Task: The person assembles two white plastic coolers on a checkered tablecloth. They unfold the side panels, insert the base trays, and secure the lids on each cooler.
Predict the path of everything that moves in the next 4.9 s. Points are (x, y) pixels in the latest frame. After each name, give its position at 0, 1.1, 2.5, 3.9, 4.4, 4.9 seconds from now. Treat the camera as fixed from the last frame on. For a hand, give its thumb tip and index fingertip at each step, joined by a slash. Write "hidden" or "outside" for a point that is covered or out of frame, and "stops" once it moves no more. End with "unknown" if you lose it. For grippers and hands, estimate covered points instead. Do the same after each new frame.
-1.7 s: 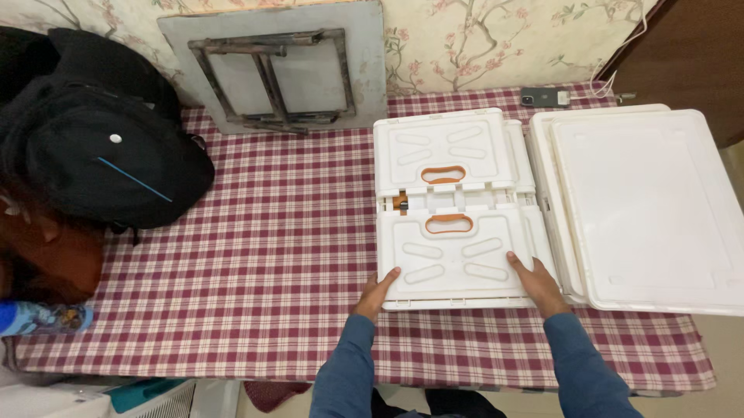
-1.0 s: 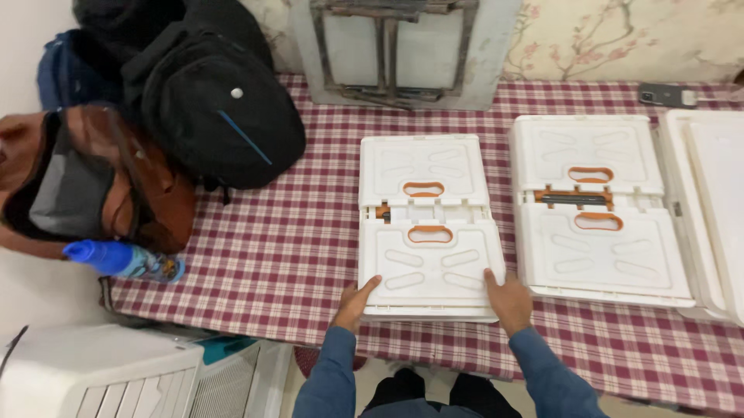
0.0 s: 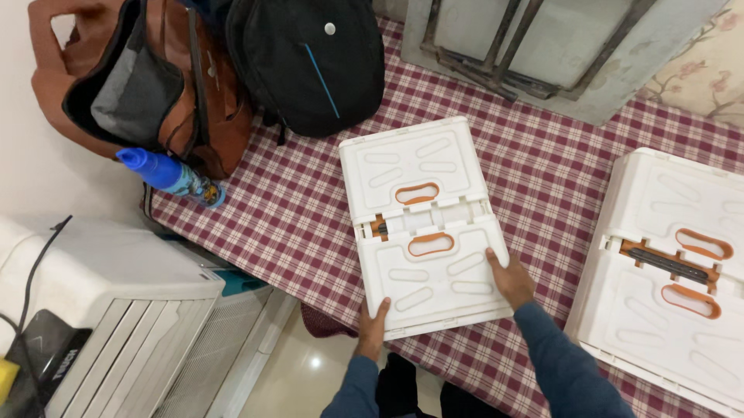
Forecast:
white folding crate with orange handles: (423, 225) (432, 222) (473, 206) (476, 232) (471, 226) (439, 216)
left hand: (389, 298)/(375, 292) (410, 257)/(399, 238) (538, 272)/(522, 252) (468, 260)/(465, 247) (387, 252)/(386, 232) (366, 245)/(353, 215)
right hand: (490, 250)/(505, 259) (489, 284)/(532, 288) (551, 229)/(556, 219) (471, 259)/(490, 240) (425, 242)/(437, 243) (375, 211)/(387, 217)

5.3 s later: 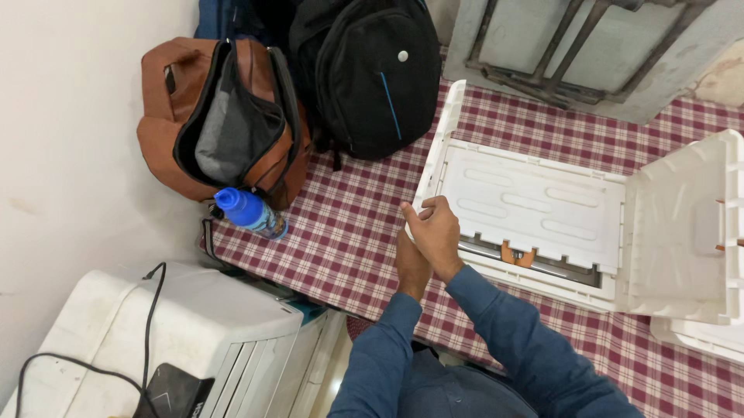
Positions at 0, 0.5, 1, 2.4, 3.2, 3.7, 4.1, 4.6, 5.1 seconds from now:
white folding crate with orange handles: (532, 218) (547, 224) (543, 220) (600, 185) (591, 196) (576, 204) (572, 206) (566, 204) (542, 222)
left hand: (439, 233)/(429, 228) (437, 250)/(435, 252) (478, 254)/(464, 251) (481, 104)/(460, 81) (519, 131)/(508, 92) (643, 167)/(674, 127) (648, 180)/(666, 133) (581, 203)/(589, 174) (517, 210)/(515, 187)
right hand: (404, 206)/(425, 206) (442, 223)/(444, 218) (515, 255)/(525, 244) (523, 95)/(539, 98) (564, 130)/(599, 89) (690, 167)/outside (703, 172)/outside (618, 171)/(643, 141) (544, 207)/(551, 190)

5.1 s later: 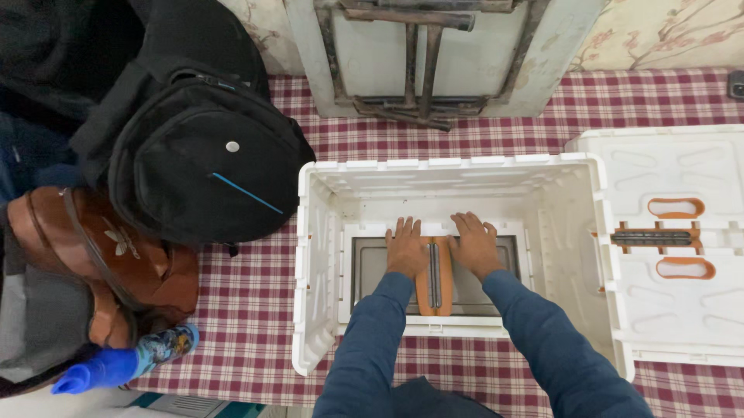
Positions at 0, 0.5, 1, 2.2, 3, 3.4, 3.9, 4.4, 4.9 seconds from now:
white folding crate with orange handles: (451, 255) (455, 263) (457, 248) (466, 248) (468, 256) (463, 256) (472, 252) (469, 257) (481, 247)
left hand: (423, 248)/(416, 220) (424, 242)/(418, 221) (432, 248)/(425, 226) (453, 369)/(445, 347) (446, 402)/(443, 373) (321, 380)/(277, 362) (328, 367)/(286, 337) (476, 387)/(472, 355) (598, 386)/(596, 358)
right hand: (450, 239)/(453, 216) (443, 235)/(453, 220) (447, 240)/(457, 230) (478, 374)/(496, 356) (487, 397)/(497, 380) (442, 393)/(452, 365) (343, 393)/(339, 353) (516, 397)/(532, 373) (684, 388)/(706, 343)

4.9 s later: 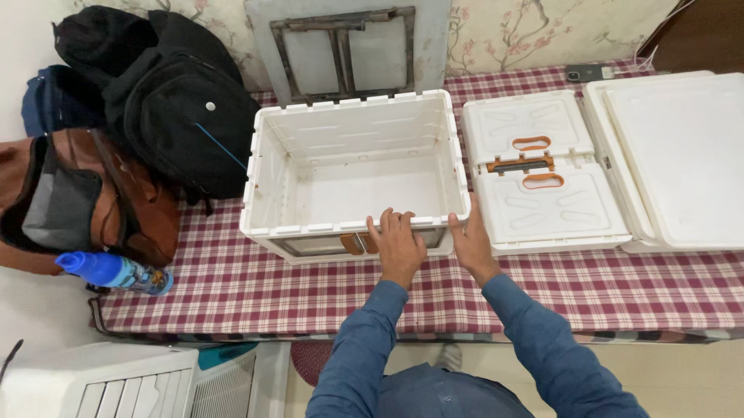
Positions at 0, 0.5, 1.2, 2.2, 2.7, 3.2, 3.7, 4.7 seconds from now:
white folding crate with orange handles: (358, 180) (349, 183) (317, 193) stops
white rectangular plastic lid: (681, 158) (681, 158) (681, 158) (657, 182) (627, 168) (566, 128) (563, 106) (507, 131)
left hand: (415, 236)/(410, 216) (474, 242)/(472, 228) (573, 265)/(582, 253) (670, 235)/(651, 236) (638, 204)/(617, 200) (601, 197)/(556, 177) (671, 179)/(610, 154) (533, 155)/(523, 144)
right hand: (452, 215)/(470, 192) (481, 227)/(498, 209) (615, 253)/(616, 255) (682, 249)/(661, 253) (722, 222)/(704, 215) (688, 186)/(674, 169) (686, 163)/(689, 151) (587, 215)/(590, 198)

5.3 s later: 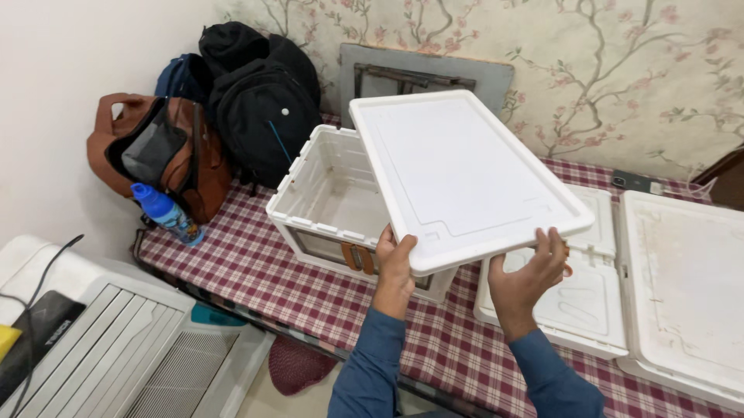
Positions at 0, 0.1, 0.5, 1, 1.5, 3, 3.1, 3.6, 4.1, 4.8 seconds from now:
white rectangular plastic lid: (459, 174) (426, 164) (385, 167) (367, 187) (359, 187) (365, 189) (364, 188) (370, 189) (371, 194) (353, 188)
left hand: (415, 237)/(404, 218) (405, 241)/(386, 219) (392, 247)/(371, 229) (386, 243)/(371, 241) (387, 238)/(367, 237) (429, 270)/(422, 256) (427, 263)/(420, 251) (437, 228)/(435, 206) (447, 235)/(434, 202) (399, 215)/(397, 199)
right hand: (496, 251)/(537, 232) (486, 243)/(503, 230) (425, 231)/(439, 209) (435, 222)/(435, 203) (435, 217)/(434, 212) (441, 223)/(458, 212) (442, 222)/(459, 210) (460, 209)/(470, 206) (467, 207)/(466, 208) (448, 202)/(462, 188)

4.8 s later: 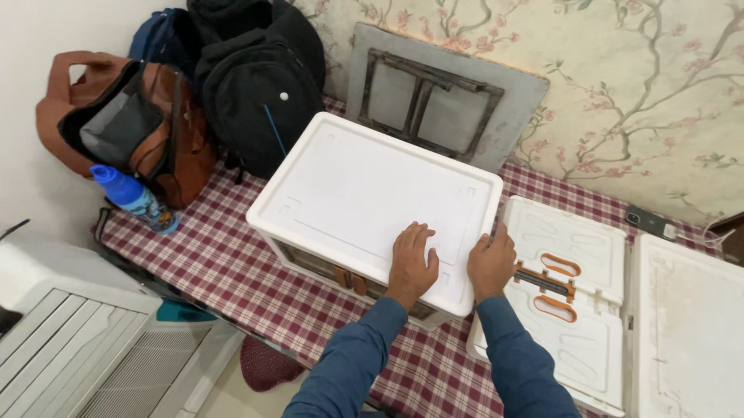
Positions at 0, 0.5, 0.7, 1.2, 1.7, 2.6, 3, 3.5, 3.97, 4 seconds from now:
white rectangular plastic lid: (378, 207) (365, 202) (352, 199) (361, 203) (370, 216) (377, 211) (376, 210) (374, 204) (383, 209) (383, 208)
left hand: (431, 252)/(431, 232) (305, 212)/(311, 193) (260, 189)/(255, 170) (275, 195)/(272, 179) (304, 167)/(297, 150) (298, 165)/(291, 148) (285, 188)/(279, 174) (271, 202)/(270, 183) (309, 233)/(312, 221) (312, 233)/(315, 222)
right hand: (484, 238)/(502, 224) (364, 201)/(376, 182) (284, 192)/(288, 172) (269, 192)/(270, 183) (301, 143)/(316, 124) (310, 175)/(327, 156) (316, 215)/(335, 199) (330, 218)/(339, 211) (411, 245)/(427, 234) (424, 249)/(442, 237)

